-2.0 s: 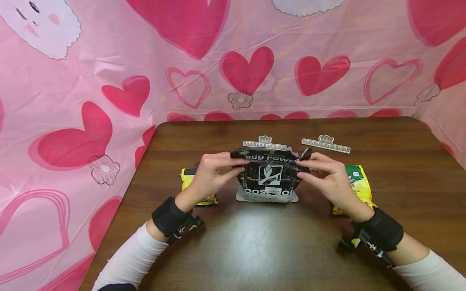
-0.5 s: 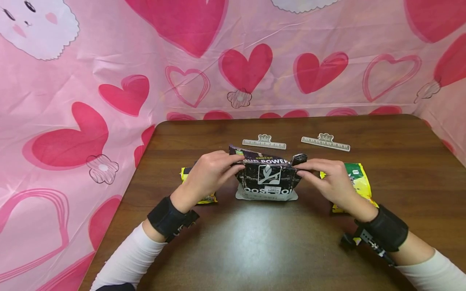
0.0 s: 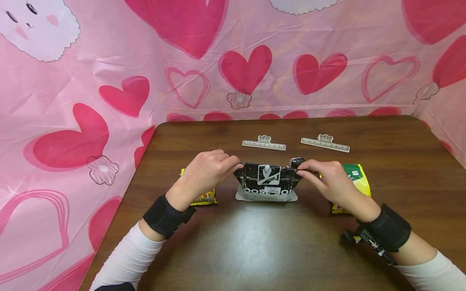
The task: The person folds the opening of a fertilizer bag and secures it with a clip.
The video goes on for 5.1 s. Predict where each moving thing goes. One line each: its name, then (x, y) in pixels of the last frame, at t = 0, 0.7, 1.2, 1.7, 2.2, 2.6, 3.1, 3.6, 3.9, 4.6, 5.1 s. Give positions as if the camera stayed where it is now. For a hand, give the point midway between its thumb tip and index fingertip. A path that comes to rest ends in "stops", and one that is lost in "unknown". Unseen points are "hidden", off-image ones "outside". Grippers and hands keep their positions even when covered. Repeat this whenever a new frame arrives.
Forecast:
left hand: (235, 167) (233, 167) (237, 167) (254, 168) (262, 171) (262, 172) (263, 173) (260, 172) (255, 170) (253, 171) (248, 170)
right hand: (297, 175) (297, 175) (295, 173) (286, 175) (274, 173) (267, 171) (268, 173) (273, 173) (278, 173) (279, 173) (284, 174)

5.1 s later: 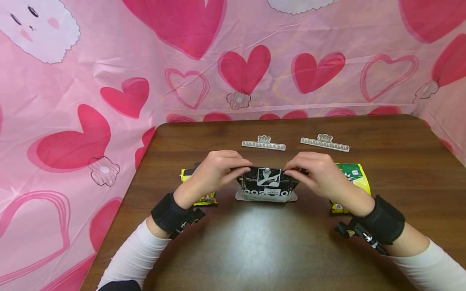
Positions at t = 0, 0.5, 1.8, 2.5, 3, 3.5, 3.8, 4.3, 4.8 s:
left hand: (247, 170) (240, 170) (240, 168) (239, 170) (239, 175) stops
right hand: (283, 174) (290, 175) (294, 174) (279, 144) (265, 139) (262, 141) (259, 143) (262, 143) (264, 142)

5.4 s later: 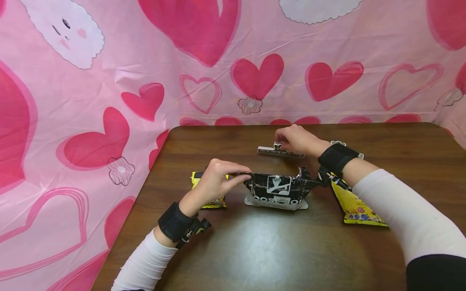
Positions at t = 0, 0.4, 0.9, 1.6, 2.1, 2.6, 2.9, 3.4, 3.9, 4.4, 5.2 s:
white piano-key clip: (280, 150) (281, 150) (284, 152) (299, 151) (302, 158) (301, 169) (297, 171) (290, 174) (286, 174) (283, 175) (280, 176)
right hand: (275, 146) (278, 145) (283, 150) (300, 149) (304, 156) (302, 166) (299, 170) (292, 172) (287, 171) (283, 173) (279, 173)

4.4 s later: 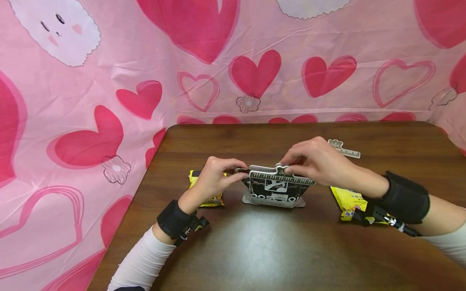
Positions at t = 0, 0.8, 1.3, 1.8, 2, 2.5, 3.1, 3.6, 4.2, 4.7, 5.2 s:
black and white fertilizer bag: (275, 190) (275, 184) (276, 184) (275, 186) (275, 185) (277, 188) (277, 186) (282, 182) (284, 181) (274, 184) (271, 186)
white piano-key clip: (281, 174) (279, 175) (278, 174) (278, 174) (278, 174) (279, 173) (281, 173) (281, 172) (280, 168) (271, 162) (270, 159)
left hand: (245, 174) (245, 174) (245, 174) (245, 175) (246, 174) (246, 175) (246, 175) (246, 174) (246, 170) (240, 163) (240, 159)
right hand: (281, 171) (278, 171) (277, 172) (277, 173) (277, 173) (278, 174) (301, 179) (305, 184) (302, 178) (292, 169) (288, 166)

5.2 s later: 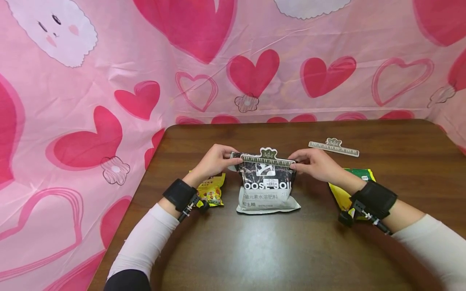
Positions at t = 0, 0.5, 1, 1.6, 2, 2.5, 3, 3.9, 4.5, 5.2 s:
left hand: (239, 159) (239, 160) (237, 161) (236, 163) (235, 162) (234, 153) (291, 154) (325, 172) (331, 174) (327, 170)
right hand: (287, 165) (285, 164) (284, 165) (283, 166) (283, 166) (293, 161) (344, 158) (375, 176) (369, 179) (367, 174)

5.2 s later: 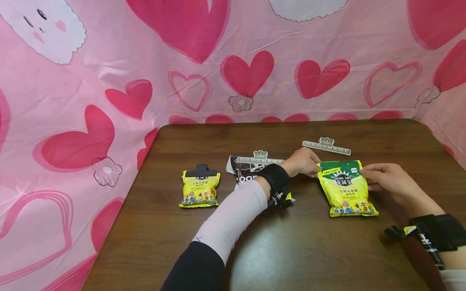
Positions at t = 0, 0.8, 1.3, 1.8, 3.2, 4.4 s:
yellow and green fertilizer bag: (346, 188) (334, 173) (327, 166) (327, 168) (327, 171) (325, 173)
left hand: (321, 169) (312, 152) (306, 150) (308, 154) (316, 164) (315, 165)
right hand: (359, 172) (353, 159) (350, 157) (351, 160) (352, 162) (347, 168)

